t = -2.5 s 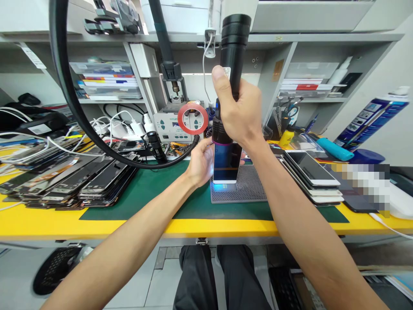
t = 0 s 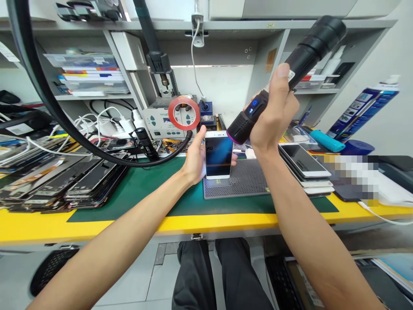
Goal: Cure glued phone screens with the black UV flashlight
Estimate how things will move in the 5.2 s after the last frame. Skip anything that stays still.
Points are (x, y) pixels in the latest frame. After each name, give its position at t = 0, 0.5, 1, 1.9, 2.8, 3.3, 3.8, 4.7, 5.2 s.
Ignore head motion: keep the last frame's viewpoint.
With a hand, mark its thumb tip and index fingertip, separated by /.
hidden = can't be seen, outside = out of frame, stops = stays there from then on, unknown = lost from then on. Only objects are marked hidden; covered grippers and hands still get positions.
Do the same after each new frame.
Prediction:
black UV flashlight: (283, 82) (282, 82) (282, 82) hidden (270, 97) (271, 91) (260, 94) (232, 126) (231, 131)
left hand: (205, 126)/(224, 135) (205, 126)/(232, 140) (205, 126)/(231, 136) (203, 127)/(229, 137) (199, 127)/(224, 135) (204, 129)/(227, 131) (205, 128)/(223, 129) (203, 129)/(222, 131) (199, 130)/(218, 133)

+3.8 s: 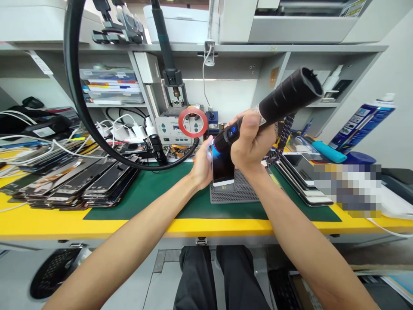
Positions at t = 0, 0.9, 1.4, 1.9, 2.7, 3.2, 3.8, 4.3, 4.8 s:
black UV flashlight: (266, 112) (241, 137) (239, 141) (234, 146) (234, 147) (265, 144) (267, 142) (271, 139) (271, 139)
left hand: (214, 137)/(230, 138) (212, 137)/(229, 140) (208, 138)/(225, 142) (209, 138)/(222, 140) (211, 138)/(225, 143) (211, 138)/(230, 144) (211, 138)/(232, 144) stops
right hand: (247, 119)/(236, 121) (228, 139)/(226, 146) (227, 144)/(226, 150) (220, 149)/(223, 152) (223, 150)/(224, 154) (255, 148)/(245, 158) (258, 145)/(252, 155) (264, 139)/(259, 152) (263, 139)/(258, 151)

